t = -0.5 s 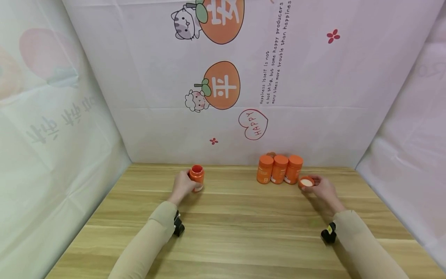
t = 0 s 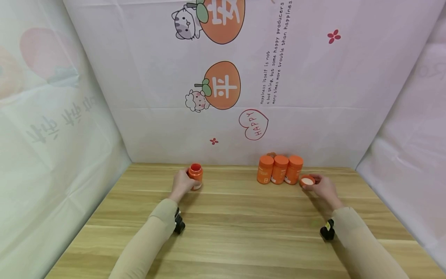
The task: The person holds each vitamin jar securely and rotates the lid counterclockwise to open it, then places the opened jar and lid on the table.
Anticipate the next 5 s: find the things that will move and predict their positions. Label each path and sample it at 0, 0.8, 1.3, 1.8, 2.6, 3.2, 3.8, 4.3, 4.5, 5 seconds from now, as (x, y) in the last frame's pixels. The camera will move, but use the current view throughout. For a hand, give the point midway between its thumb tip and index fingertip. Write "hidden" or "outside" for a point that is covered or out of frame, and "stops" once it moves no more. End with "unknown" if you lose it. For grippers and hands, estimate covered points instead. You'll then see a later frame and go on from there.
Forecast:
right hand: (311, 181) (312, 180) (313, 180) (314, 181) (315, 181) (315, 181) (319, 183) (322, 186) (322, 187) (319, 190)

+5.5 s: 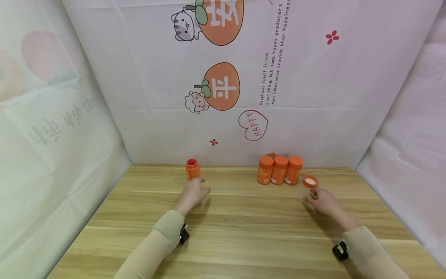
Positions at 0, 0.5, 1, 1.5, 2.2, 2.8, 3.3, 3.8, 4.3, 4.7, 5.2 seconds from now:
left hand: (212, 184) (219, 183) (226, 181) (233, 180) (241, 179) (248, 177) (254, 176) (259, 175) (263, 175) (266, 174) (268, 173)
right hand: (311, 194) (302, 195) (296, 194) (291, 193) (287, 193) (284, 192) stops

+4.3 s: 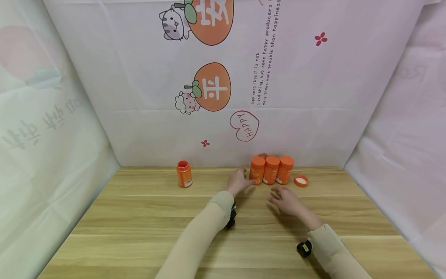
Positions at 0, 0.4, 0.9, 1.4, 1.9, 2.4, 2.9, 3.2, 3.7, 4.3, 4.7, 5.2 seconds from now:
orange vitamin jar with lid: (256, 170) (256, 170) (257, 170) (257, 170) (257, 171) (255, 173) (250, 175) (247, 176) (245, 180) (243, 184) (242, 188) (241, 192)
left hand: (255, 175) (258, 174) (260, 174) (261, 174) (261, 175) (259, 176) (253, 178) (250, 180) (248, 184) (246, 188) (245, 192) (243, 197)
right hand: (274, 193) (274, 193) (275, 194) (275, 194) (275, 194) (275, 192) (273, 191) (272, 190) (271, 189) (268, 188) (266, 185) (262, 185)

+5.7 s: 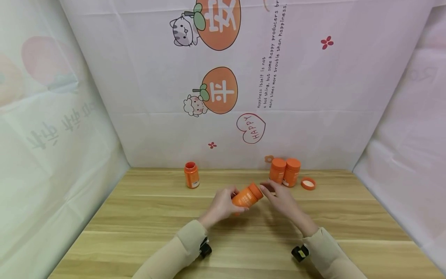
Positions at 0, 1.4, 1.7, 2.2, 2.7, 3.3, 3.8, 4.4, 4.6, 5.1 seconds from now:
orange vitamin jar with lid: (247, 197) (248, 206) (248, 206) (248, 207) (248, 207) (248, 208) (247, 209) stops
left hand: (249, 204) (250, 212) stops
right hand: (264, 186) (256, 193) (255, 196) stops

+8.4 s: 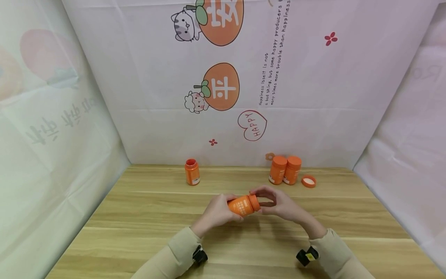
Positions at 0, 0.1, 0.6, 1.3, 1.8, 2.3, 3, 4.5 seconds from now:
right hand: (259, 202) (259, 201) (255, 194) (257, 196) (258, 198) (258, 201) (259, 194) (259, 199)

